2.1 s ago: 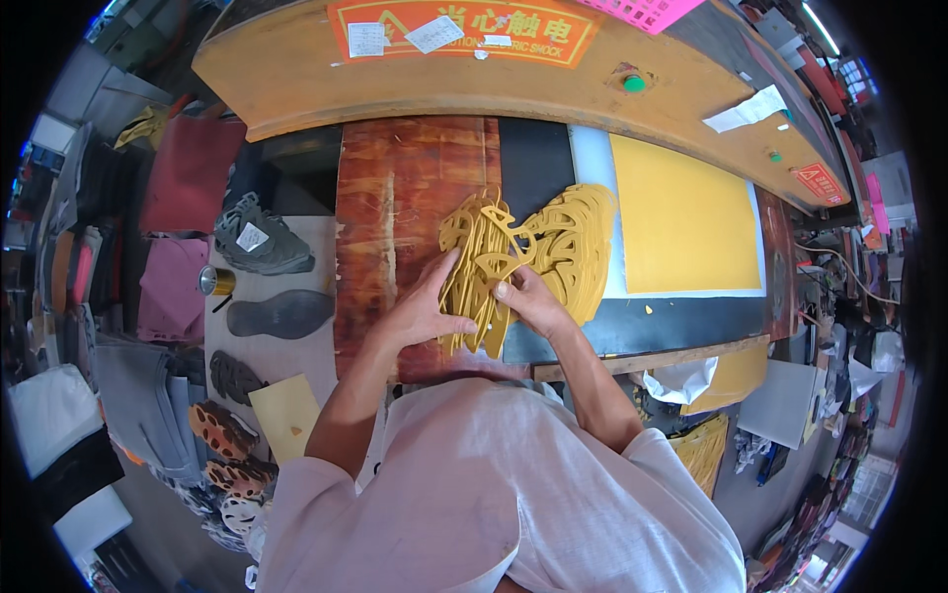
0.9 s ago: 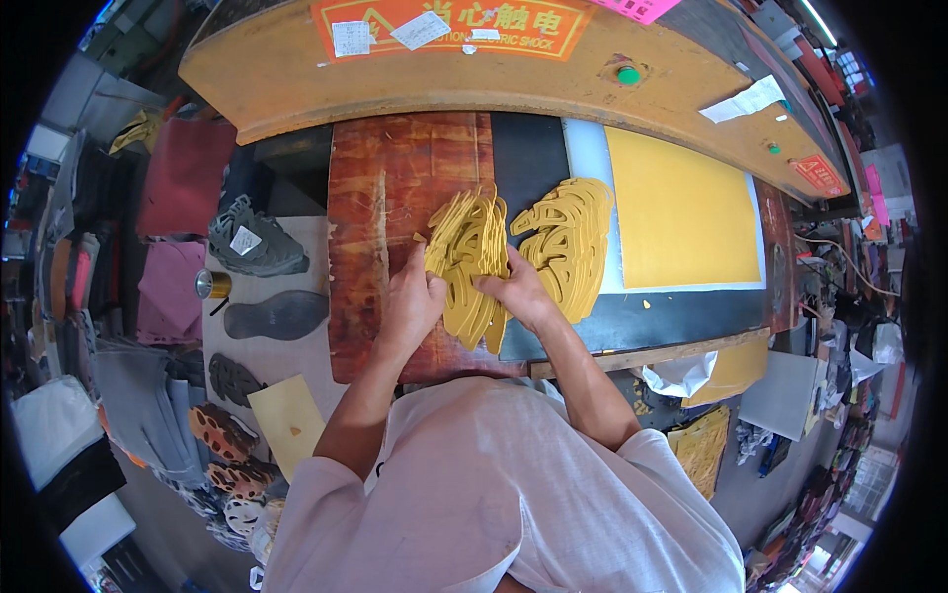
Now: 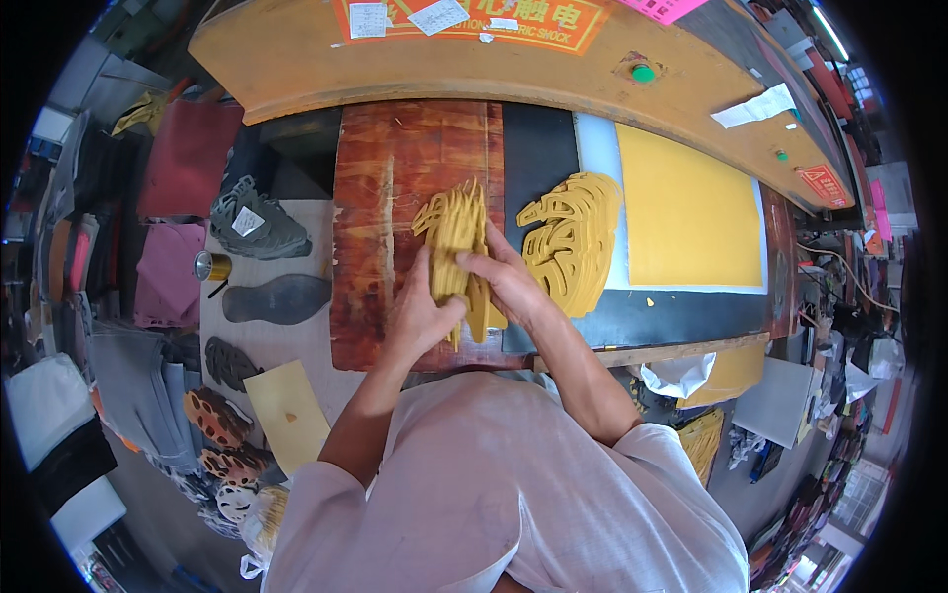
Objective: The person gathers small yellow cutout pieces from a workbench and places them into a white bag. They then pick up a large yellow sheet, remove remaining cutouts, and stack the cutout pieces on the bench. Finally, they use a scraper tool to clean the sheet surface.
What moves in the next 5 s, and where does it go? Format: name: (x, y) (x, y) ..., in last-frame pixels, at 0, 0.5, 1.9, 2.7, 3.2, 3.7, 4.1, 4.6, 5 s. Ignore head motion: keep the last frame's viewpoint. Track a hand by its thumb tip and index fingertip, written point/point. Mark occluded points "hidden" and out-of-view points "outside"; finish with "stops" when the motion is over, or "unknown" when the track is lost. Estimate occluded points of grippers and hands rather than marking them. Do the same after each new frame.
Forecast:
stack of yellow shoe cutouts: (459, 255) (431, 250) (436, 247) (471, 243) (471, 263) (475, 260) (482, 255) (466, 276) (473, 263)
left hand: (455, 296)/(421, 252) (443, 278)/(414, 243) (442, 279)/(422, 257) (499, 274)/(465, 233) (477, 285)/(464, 248) (454, 280)/(440, 241) (477, 304)/(449, 234) (477, 325)/(443, 247) (475, 301)/(459, 259)
right hand: (465, 248)/(467, 218) (448, 287)/(455, 246) (531, 222)/(511, 223) (464, 240)/(473, 235) (466, 259)/(483, 262) (489, 299)/(488, 251) (476, 301)/(493, 236) (468, 315)/(483, 250) (471, 292)/(491, 244)

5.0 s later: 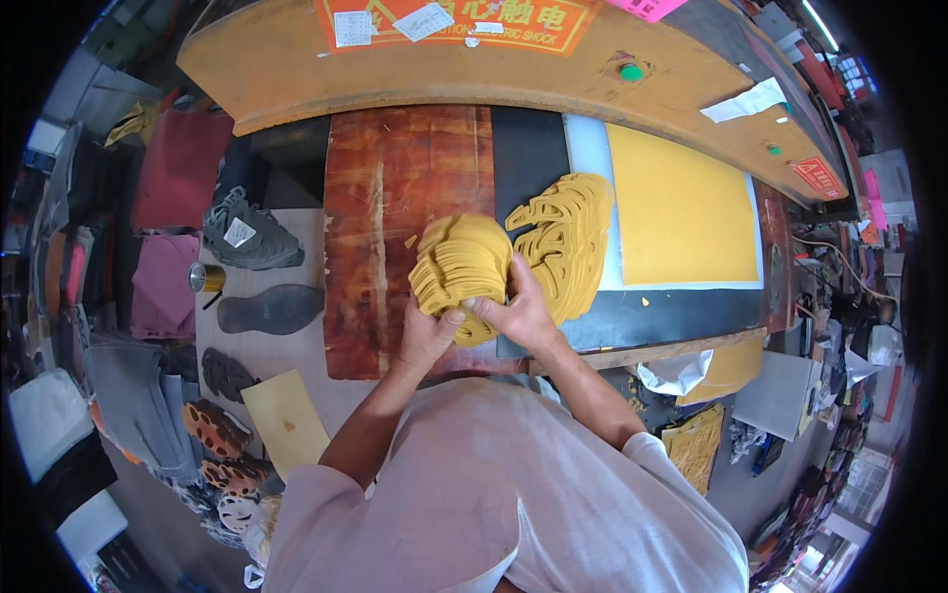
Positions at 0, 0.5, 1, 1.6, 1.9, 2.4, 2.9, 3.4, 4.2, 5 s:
stack of yellow shoe cutouts: (464, 270) (448, 285) (460, 305) stops
small triangular yellow scrap: (410, 242) (410, 242) (410, 242) (518, 289) (569, 314) (642, 350) hidden hidden hidden hidden
left hand: (467, 307)/(450, 265) (469, 326)/(428, 260) (445, 300)/(439, 298) (402, 247)/(395, 250) (377, 273)/(378, 266) (619, 343)/(619, 336) (660, 358)/(663, 350) (531, 284)/(503, 265) (527, 276)/(513, 256) (513, 255)/(522, 227)
right hand: (463, 298)/(481, 249) (460, 316)/(474, 256) (471, 297)/(472, 284) (560, 312)/(559, 308) (640, 307)/(648, 305) (629, 321)/(624, 312) (697, 377)/(691, 375) (613, 264)/(608, 250) (550, 259)/(555, 225) (560, 295)/(577, 247)

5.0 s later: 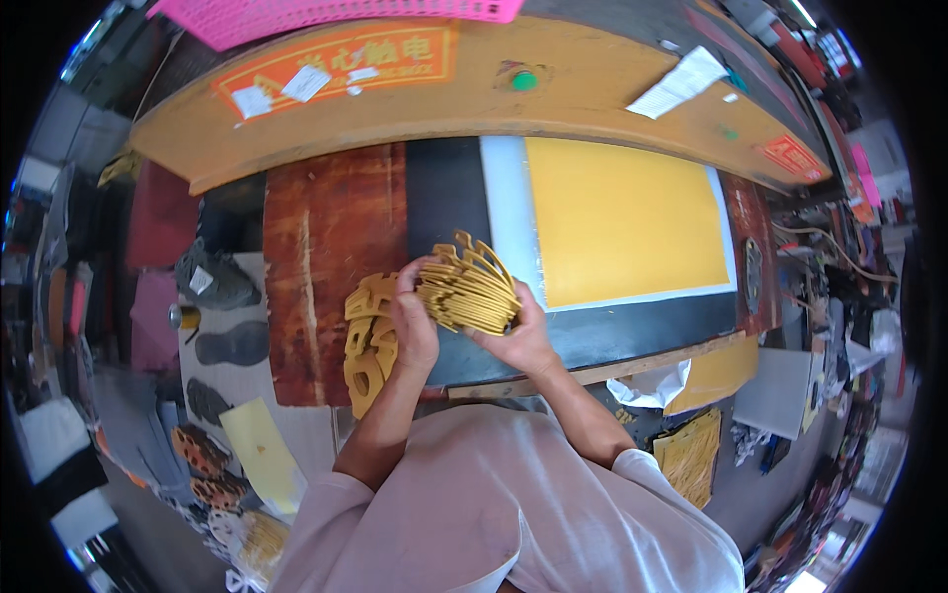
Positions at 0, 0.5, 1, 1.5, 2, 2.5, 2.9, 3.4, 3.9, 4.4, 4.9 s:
stack of yellow shoe cutouts: (372, 338) (372, 338) (387, 353) (381, 342) (432, 292) (427, 293) (429, 296) (447, 308) (440, 301) (431, 280) (461, 260)
second stack of yellow shoe cutouts: (468, 289) (436, 329) (385, 344) (353, 345) (412, 297) (402, 296) (404, 298) (424, 311) (416, 304) (408, 282) (425, 258)
left hand: (401, 292)/(428, 259) (424, 334)/(407, 294) (366, 342)/(362, 334) (322, 329)/(352, 328) (383, 298)/(374, 291) (412, 317)/(393, 279) (419, 310)/(403, 278) (424, 316)/(402, 274) (428, 301)/(413, 270) (430, 304)/(396, 263) (455, 297)/(404, 229)
right hand: (465, 325)/(484, 274) (445, 322)/(439, 302) (417, 344)/(422, 342) (377, 346)/(379, 351) (440, 300)/(451, 287) (431, 307)/(446, 274) (427, 302)/(446, 280) (434, 293)/(448, 273) (438, 287)/(452, 266) (424, 280)/(437, 253) (432, 284)/(447, 247)

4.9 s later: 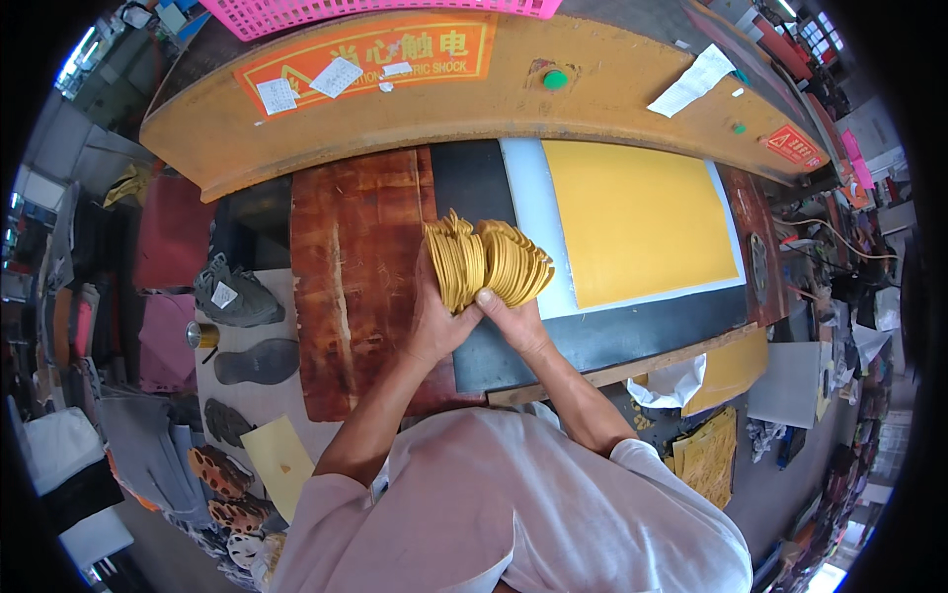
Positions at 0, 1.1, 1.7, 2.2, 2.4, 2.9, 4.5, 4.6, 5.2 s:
stack of yellow shoe cutouts: (501, 264) (494, 309) (496, 302) (495, 302) (494, 303) (493, 304) (471, 316) (471, 315) (466, 310)
second stack of yellow shoe cutouts: (464, 264) (469, 311) (470, 303) (470, 303) (470, 304) (470, 305) (455, 306) (453, 306) (450, 298)
left hand: (496, 300)/(442, 237) (441, 327)/(430, 292) (477, 335)/(449, 290) (472, 332)/(444, 289) (476, 332)/(445, 290) (392, 308)/(388, 285) (456, 296)/(448, 279) (452, 290)/(444, 275) (455, 300)/(455, 282)
right hand: (476, 287)/(485, 252) (481, 301)/(488, 273) (485, 299)/(492, 273) (485, 298)/(492, 273) (486, 297)/(492, 272) (486, 296)/(491, 273) (460, 299)/(470, 278) (459, 297)/(471, 276) (457, 291)/(467, 274)

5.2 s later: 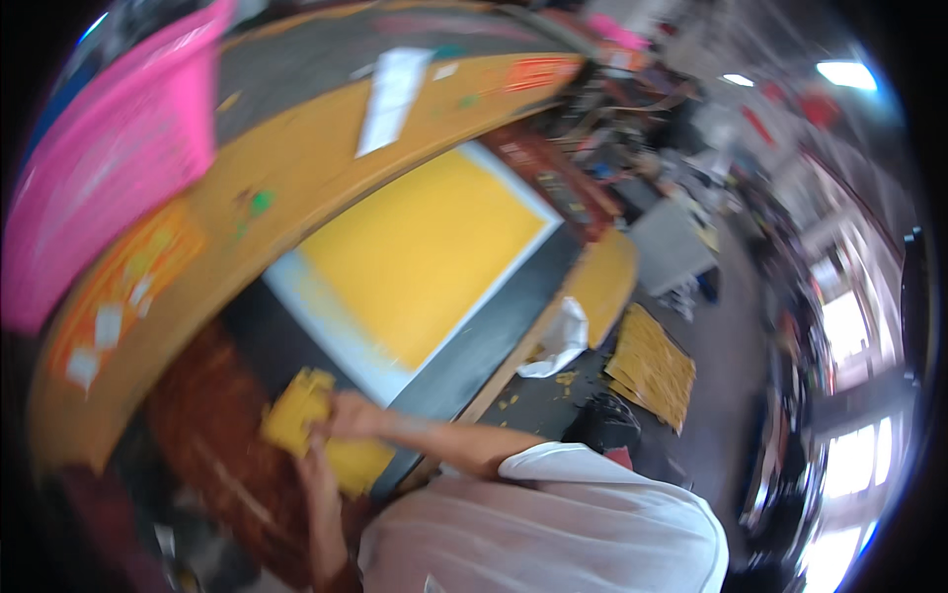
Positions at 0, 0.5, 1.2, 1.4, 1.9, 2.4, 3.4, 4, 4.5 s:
stack of yellow shoe cutouts: (329, 436) (319, 408) (314, 414) (336, 427) (323, 414) (313, 384) (333, 382) stops
second stack of yellow shoe cutouts: (310, 436) (306, 425) (296, 425) (318, 437) (305, 417) (303, 391) (320, 390) stops
left hand: (314, 436)/(306, 418) (346, 439)/(285, 433) (322, 433)/(285, 418) (341, 434)/(308, 415) (349, 398)/(305, 381) (342, 382)/(304, 369) (353, 396)/(306, 380) (361, 402)/(309, 387) (371, 396)/(320, 377)
right hand: (309, 429)/(309, 404) (325, 424)/(319, 389) (300, 421)/(309, 414) (312, 417)/(329, 418) (333, 420)/(321, 397) (336, 406)/(324, 379) (343, 383)/(328, 359) (351, 392)/(333, 359) (357, 393)/(333, 365)

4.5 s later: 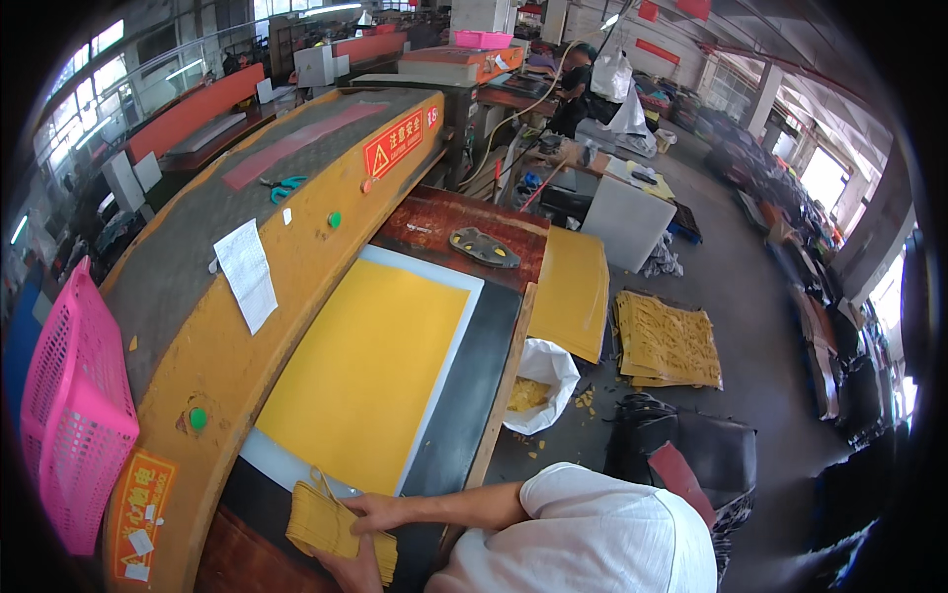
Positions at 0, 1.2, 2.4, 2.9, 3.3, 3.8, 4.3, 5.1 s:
right hand: (356, 530)/(328, 511) (375, 508)/(350, 503) (373, 505)/(359, 488) (368, 506)/(361, 501) (369, 505)/(359, 499) (367, 508)/(359, 501) (364, 512)/(357, 506) (363, 516)/(354, 508)

